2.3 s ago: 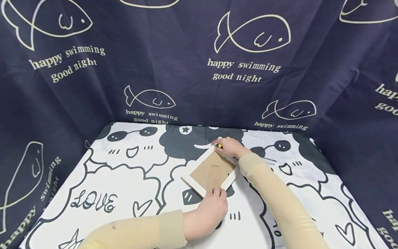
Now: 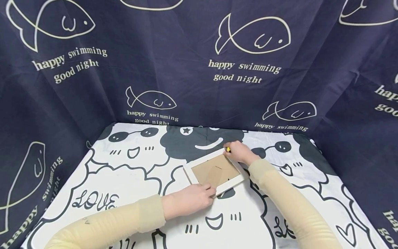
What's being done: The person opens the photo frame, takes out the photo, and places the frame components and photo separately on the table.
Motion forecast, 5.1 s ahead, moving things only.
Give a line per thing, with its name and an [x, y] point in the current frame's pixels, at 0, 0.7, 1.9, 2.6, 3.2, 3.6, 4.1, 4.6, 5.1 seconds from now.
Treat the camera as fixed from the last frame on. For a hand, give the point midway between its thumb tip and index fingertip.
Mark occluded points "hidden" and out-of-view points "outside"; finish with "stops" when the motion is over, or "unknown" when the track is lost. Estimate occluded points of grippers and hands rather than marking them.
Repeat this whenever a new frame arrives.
black and yellow screwdriver: [234, 151] [240, 154] [246, 158] [248, 159] [248, 159] [248, 159] [250, 161] [252, 163] [253, 166]
left hand: [212, 202] [206, 202] [201, 196] [200, 191] [195, 187] [195, 187] [193, 186] [192, 184] [192, 181]
right hand: [227, 150] [233, 153] [239, 158] [241, 160] [241, 159] [241, 159] [243, 163] [245, 167] [247, 169]

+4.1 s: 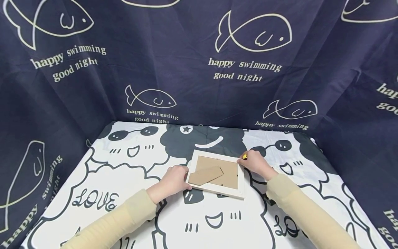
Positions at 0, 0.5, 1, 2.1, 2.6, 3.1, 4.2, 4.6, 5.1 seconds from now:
black and yellow screwdriver: [251, 160] [252, 162] [253, 165] [267, 157] [268, 146] [258, 149] [239, 158] [238, 159] [233, 156]
left hand: [193, 185] [192, 183] [192, 180] [192, 175] stops
right hand: [243, 162] [246, 166] [247, 168] [251, 150] [290, 123] [286, 137] [264, 150] [263, 152] [256, 147]

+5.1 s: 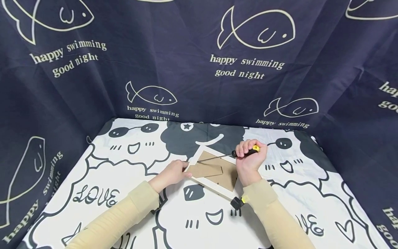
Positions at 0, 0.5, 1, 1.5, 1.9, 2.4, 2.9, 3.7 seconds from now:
black and yellow screwdriver: [234, 154] [222, 140] [207, 132] [200, 143] [204, 134] [217, 140] [236, 140] [240, 135]
left hand: [195, 169] [194, 170] [193, 173] [193, 174] [194, 173] [195, 171] [194, 170] [217, 180]
right hand: [258, 145] [238, 124] [215, 112] [207, 109] [212, 113] [230, 122] [249, 124] [227, 134]

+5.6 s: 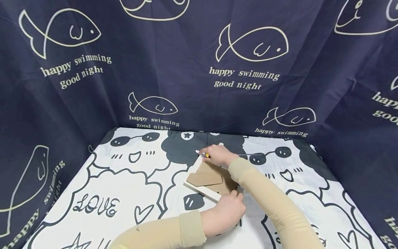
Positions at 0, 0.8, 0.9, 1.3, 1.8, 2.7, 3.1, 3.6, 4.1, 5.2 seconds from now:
black and yellow screwdriver: [214, 155] [218, 154] [219, 154] [222, 153] [226, 154] [234, 157] [235, 159] [232, 157] [232, 158] [237, 159]
right hand: [204, 158] [207, 157] [208, 157] [211, 156] [216, 155] [223, 158] [224, 158] [220, 155] [220, 157] [226, 159]

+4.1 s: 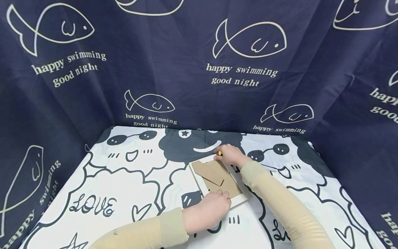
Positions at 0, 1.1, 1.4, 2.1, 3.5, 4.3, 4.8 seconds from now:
black and yellow screwdriver: [230, 156] [235, 157] [236, 157] [240, 159] [246, 166] [250, 170] [252, 171]
left hand: [227, 209] [218, 207] [214, 206] [206, 200] [196, 189] [197, 183] [197, 180]
right hand: [218, 155] [224, 157] [225, 157] [230, 160] [240, 169] [246, 174] [247, 176]

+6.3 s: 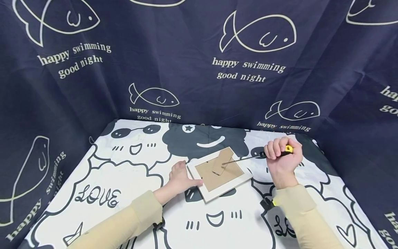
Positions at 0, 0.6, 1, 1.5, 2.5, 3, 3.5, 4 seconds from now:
black and yellow screwdriver: [263, 155] [253, 163] [252, 164] [251, 166] [249, 170] [249, 172] [247, 162] [243, 149]
right hand: [291, 145] [281, 158] [279, 159] [277, 163] [277, 171] [276, 173] [274, 158] [268, 138]

